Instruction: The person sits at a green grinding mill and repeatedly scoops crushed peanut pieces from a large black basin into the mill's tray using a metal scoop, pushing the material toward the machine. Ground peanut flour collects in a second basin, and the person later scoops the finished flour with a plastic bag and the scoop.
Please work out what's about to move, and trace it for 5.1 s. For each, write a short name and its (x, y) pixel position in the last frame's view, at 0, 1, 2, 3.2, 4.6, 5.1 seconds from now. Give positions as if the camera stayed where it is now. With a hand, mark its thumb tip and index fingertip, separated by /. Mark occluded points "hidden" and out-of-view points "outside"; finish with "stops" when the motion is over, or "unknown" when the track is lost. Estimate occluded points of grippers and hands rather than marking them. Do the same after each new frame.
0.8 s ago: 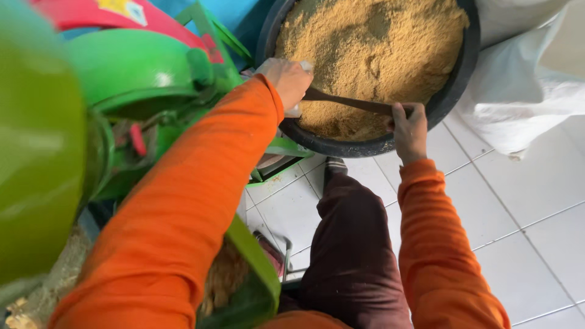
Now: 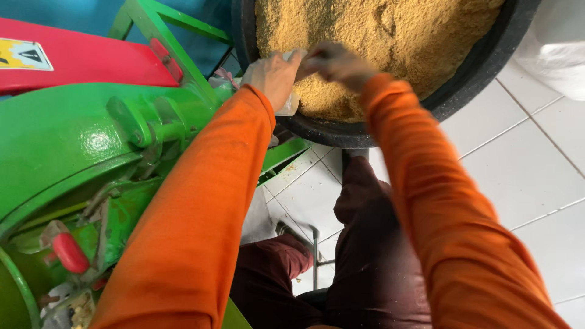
wooden spatula: (309, 58) (373, 59) (338, 105) (379, 80) (369, 84) (317, 70)
clear plastic bag: (282, 91) (271, 70) (272, 64) (288, 77) (291, 98) (293, 97)
left hand: (289, 71)/(299, 49) (302, 88)/(304, 79) (304, 82)/(303, 86) (296, 76)/(293, 77) (303, 72)/(300, 76) (306, 85)/(305, 81)
right hand: (302, 65)/(303, 64) (408, 39)/(408, 41) (355, 101)/(339, 89) (395, 107)/(394, 83) (409, 83)/(420, 80) (298, 63)/(298, 62)

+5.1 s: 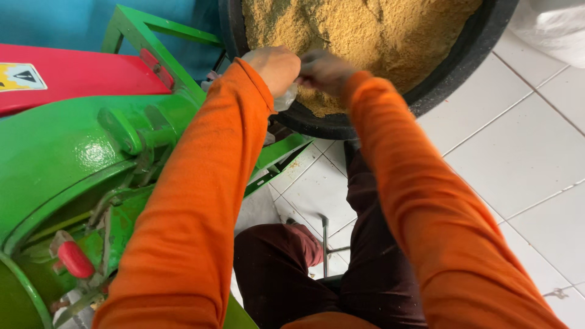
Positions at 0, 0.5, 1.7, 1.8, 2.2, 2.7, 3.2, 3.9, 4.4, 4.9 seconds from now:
wooden spatula: (303, 66) (327, 51) hidden hidden (380, 66) (339, 89) (340, 54) (357, 9) (391, 1) (362, 92)
clear plastic bag: (282, 95) (273, 80) (272, 83) (280, 96) (256, 73) (258, 78) stops
left hand: (293, 82)/(292, 78) (298, 65)/(298, 67) (293, 72)/(292, 69) (289, 73)/(289, 70) (300, 92)/(309, 71) (291, 116)/(289, 112) (296, 105)/(288, 105) (293, 94)/(292, 98) (292, 94)/(291, 94) (292, 101)/(290, 102)
right hand: (282, 60)/(283, 60) (327, 30)/(331, 27) (240, 88)/(238, 62) (267, 72)/(268, 61) (418, 43)/(423, 37) (352, 81)/(335, 69) (351, 45)/(333, 34) (356, 6)/outside outside (390, 87)/(383, 80)

